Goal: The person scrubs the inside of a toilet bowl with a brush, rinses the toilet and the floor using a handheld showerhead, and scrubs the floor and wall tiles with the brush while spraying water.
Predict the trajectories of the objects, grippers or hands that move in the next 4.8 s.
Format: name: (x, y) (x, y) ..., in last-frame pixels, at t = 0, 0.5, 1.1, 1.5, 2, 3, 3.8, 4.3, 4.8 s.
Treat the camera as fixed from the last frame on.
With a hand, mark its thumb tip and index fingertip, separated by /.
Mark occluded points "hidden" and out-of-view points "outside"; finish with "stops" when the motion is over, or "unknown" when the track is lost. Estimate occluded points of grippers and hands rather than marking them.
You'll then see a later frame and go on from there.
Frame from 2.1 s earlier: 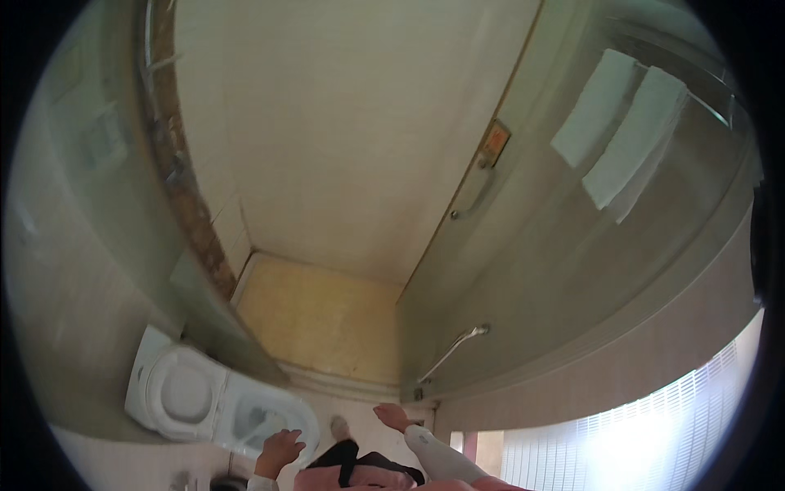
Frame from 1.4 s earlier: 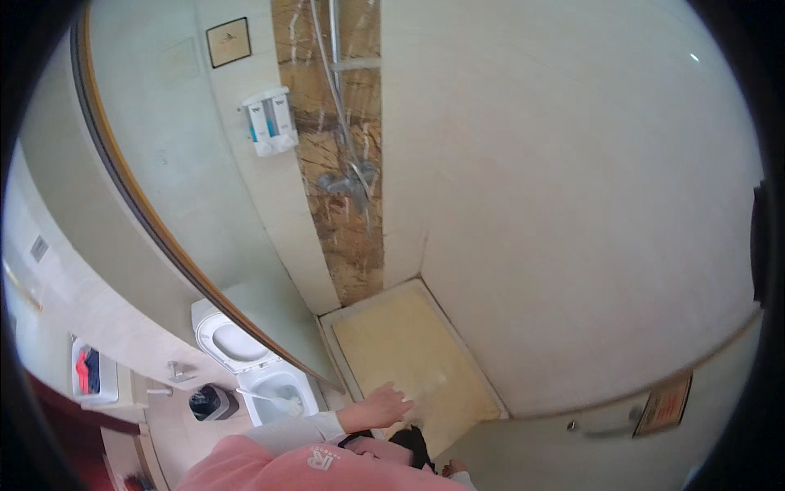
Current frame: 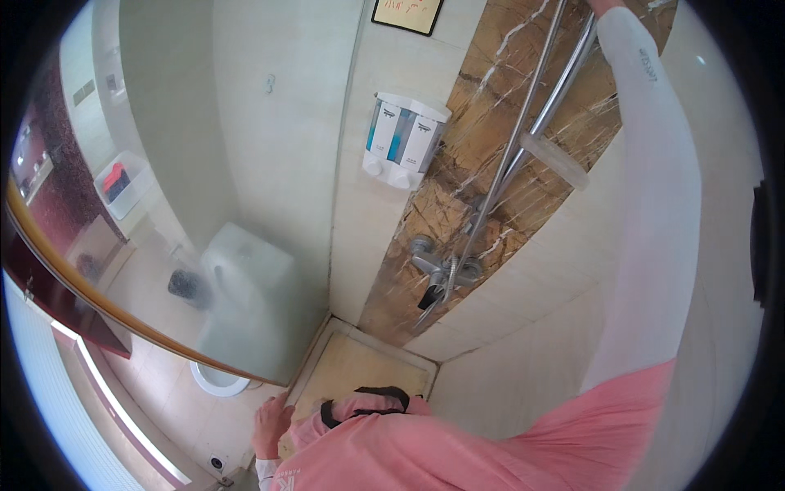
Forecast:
chrome handheld showerhead: hidden hidden (556, 315) (465, 378) (244, 477) (194, 476) (168, 459) (166, 418) (181, 425)
left hand: (292, 408)/(286, 395) (351, 356)/(348, 332) (375, 354)/(365, 334) (326, 413)/(320, 410) (234, 467)/(225, 466) (257, 431)/(253, 431) (250, 437)/(247, 434) (242, 396)/(239, 393) (262, 419)/(265, 411)
right hand: outside outside (385, 367)/(382, 347) (421, 305)/(431, 293) (416, 300)/(412, 300) (331, 395)/(330, 386) (195, 358)/(206, 344) (209, 396)/(212, 388) (225, 398)/(233, 400)

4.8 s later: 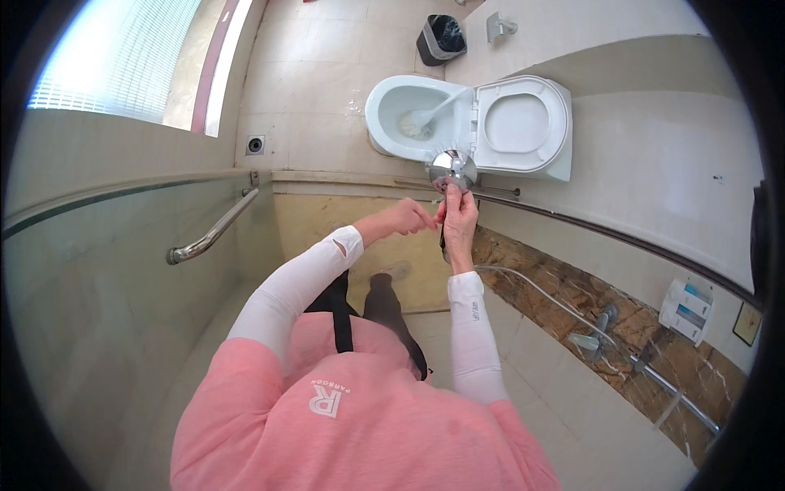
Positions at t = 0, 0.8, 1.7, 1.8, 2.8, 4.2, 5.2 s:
chrome handheld showerhead: (451, 182) (410, 106) outside outside (379, 46) (433, 74) (350, 93)
left hand: (423, 223)/(431, 220) (296, 112)/(310, 117) (249, 155)/(261, 145) (247, 157)/(258, 148) (347, 102)/(346, 87) (322, 168)/(322, 165) (294, 74)/(302, 73)
right hand: (453, 185)/(446, 190) (427, 104)/(406, 114) outside outside (371, 52)/(374, 50) (421, 79)/(422, 73) (342, 106)/(343, 99)

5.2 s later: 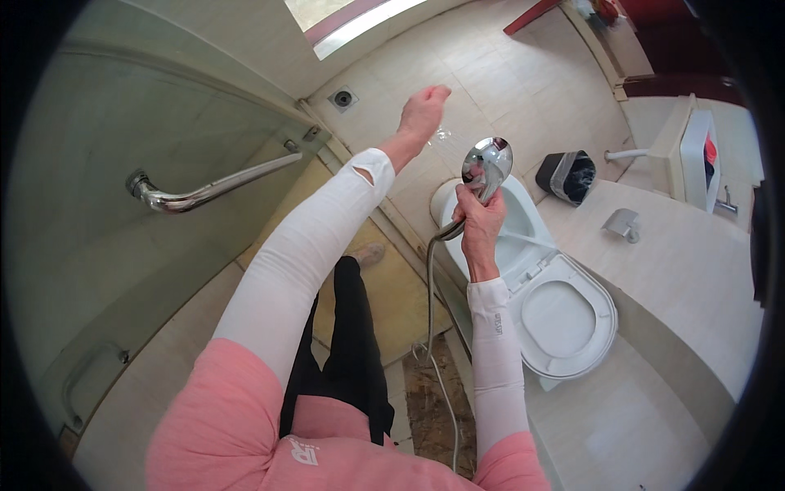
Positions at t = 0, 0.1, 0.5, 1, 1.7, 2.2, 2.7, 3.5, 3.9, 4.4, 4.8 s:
chrome handheld showerhead: (480, 180) (471, 175) (486, 133) (503, 137) (469, 137) (462, 123) (484, 145) (407, 139) (422, 168) (450, 223) (453, 217)
white toilet brush: (516, 237) (516, 237) (516, 237) (516, 237) (516, 237) (516, 237) (516, 237) (516, 237) (516, 237) (516, 237) (493, 245)
left hand: (449, 96)/(455, 102) (434, 96)/(448, 107) (503, 149)/(510, 158) (501, 133)/(495, 112) (482, 140)/(481, 149) (455, 103)/(467, 115) (467, 89)/(484, 113) (435, 144)/(423, 156) (437, 189)/(425, 192) (462, 239)/(450, 238) (460, 250)/(452, 238)
right hand: (458, 185)/(466, 177) (456, 183)/(465, 174) (465, 165)/(476, 155) (485, 151)/(492, 138) (486, 147)/(496, 132) (458, 159)/(450, 161) (478, 159)/(461, 156) (408, 199)/(416, 178) (420, 218)/(418, 207) (499, 248)/(503, 246) (503, 269)/(505, 267)

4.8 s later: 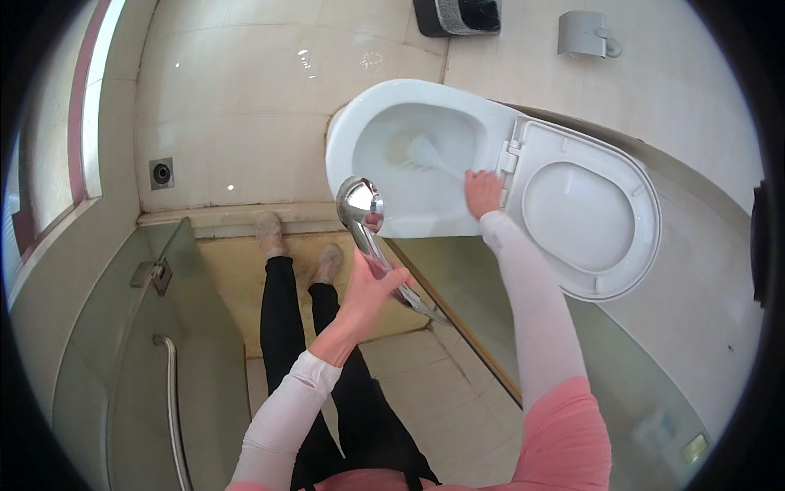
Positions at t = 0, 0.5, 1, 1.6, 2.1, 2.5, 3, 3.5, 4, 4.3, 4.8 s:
chrome handheld showerhead: (365, 230) (415, 214) (379, 221) (442, 261) (454, 264) (475, 266) (472, 271) (467, 266) (467, 273) (459, 268) (484, 274)
white toilet brush: (442, 163) (509, 157) (426, 188) (532, 171) (520, 232) (658, 210) (549, 272) (620, 217) (554, 206) (571, 235) (623, 198)
white toilet seat: (579, 216) (579, 216) (579, 216) (579, 216) (579, 216) (579, 216) (579, 216) (579, 216) (579, 216) (579, 216) (565, 203)
left hand: (408, 271)/(388, 255) (443, 275)/(426, 251) (424, 260)/(402, 248) (473, 306)/(455, 285) (480, 314)/(461, 294) (492, 325)/(477, 303) (485, 331)/(473, 300) (480, 330)/(472, 300) (480, 330)/(469, 300) (479, 330)/(468, 301) (484, 337)/(478, 311)
right hand: (473, 182)/(473, 177) (519, 226)/(515, 212) (452, 233)/(441, 233) (559, 225)/(556, 204) (556, 276)/(550, 253) (675, 295)/(678, 263) (592, 309)/(579, 286) (638, 295)/(639, 265) (575, 246)/(571, 225) (598, 273)/(592, 261) (655, 297)/(654, 281)

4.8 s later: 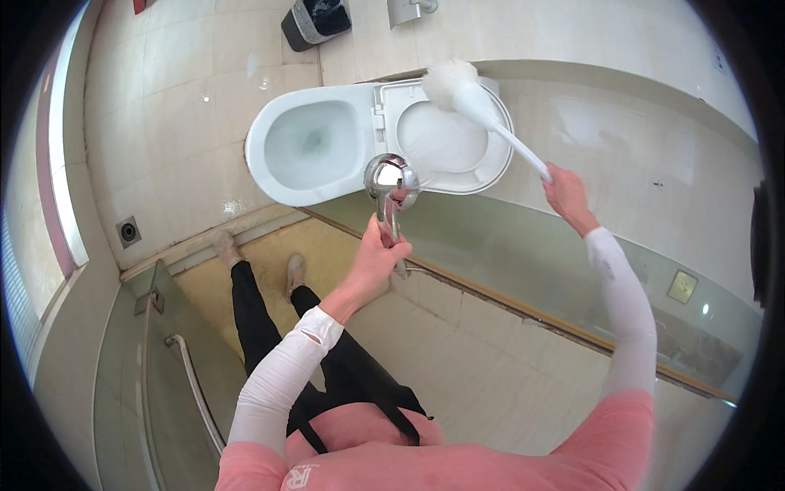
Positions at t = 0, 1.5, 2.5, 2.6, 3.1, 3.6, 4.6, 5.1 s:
chrome handheld showerhead: (389, 203) (364, 199) (362, 201) (367, 202) (368, 206) (407, 218) (333, 215) (313, 220)
white toilet brush: (486, 115) (494, 147) (442, 107) (461, 119) (434, 110) (507, 150) (420, 171) (349, 163)
white toilet seat: (443, 136) (354, 140) stops
left hand: (407, 245)/(396, 229) (397, 231)/(383, 216) (398, 235)/(382, 224) (401, 237)/(386, 225) (402, 239)/(386, 226) (427, 255)/(417, 241) (373, 238)/(356, 228) (352, 233)/(337, 229)
right hand: (547, 178)/(541, 167) (536, 196)/(533, 179) (467, 138)/(466, 128) (489, 146)/(486, 135) (463, 131)/(459, 121) (541, 189)/(535, 173) (458, 197)/(448, 181) (406, 195)/(394, 175)

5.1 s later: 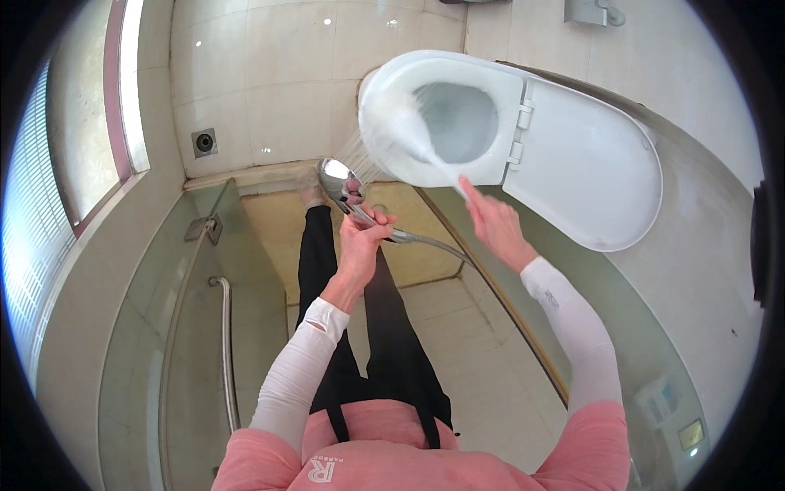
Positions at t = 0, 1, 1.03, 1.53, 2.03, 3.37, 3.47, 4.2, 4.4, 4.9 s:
chrome handheld showerhead: (351, 200) (325, 199) (327, 200) (329, 231) (326, 241) (312, 224) (299, 224) (310, 219) (320, 239) (473, 258)
white toilet brush: (422, 147) (425, 113) (418, 122) (412, 107) (471, 206) (422, 175) (402, 141) (305, 159) (312, 167) (625, 137)
white toilet seat: (446, 122) (446, 122) (446, 122) (446, 122) (446, 122) (446, 122) (446, 122) (454, 127) (469, 142) (603, 207)
left hand: (390, 229)/(373, 218) (371, 218)/(352, 207) (371, 220)/(352, 210) (364, 251)/(348, 240) (363, 262)/(348, 251) (351, 250)/(335, 236) (342, 247)/(325, 234) (352, 239)/(333, 226) (365, 259)/(347, 246) (483, 310)/(477, 293)
right hand: (476, 206)/(470, 178) (441, 174)/(444, 150) (432, 184)/(435, 160) (418, 162)/(421, 138) (454, 234)/(461, 222) (403, 238)/(412, 228) (393, 221)/(398, 215) (371, 138)/(370, 135) (397, 139)/(393, 137) (647, 212)/(654, 205)

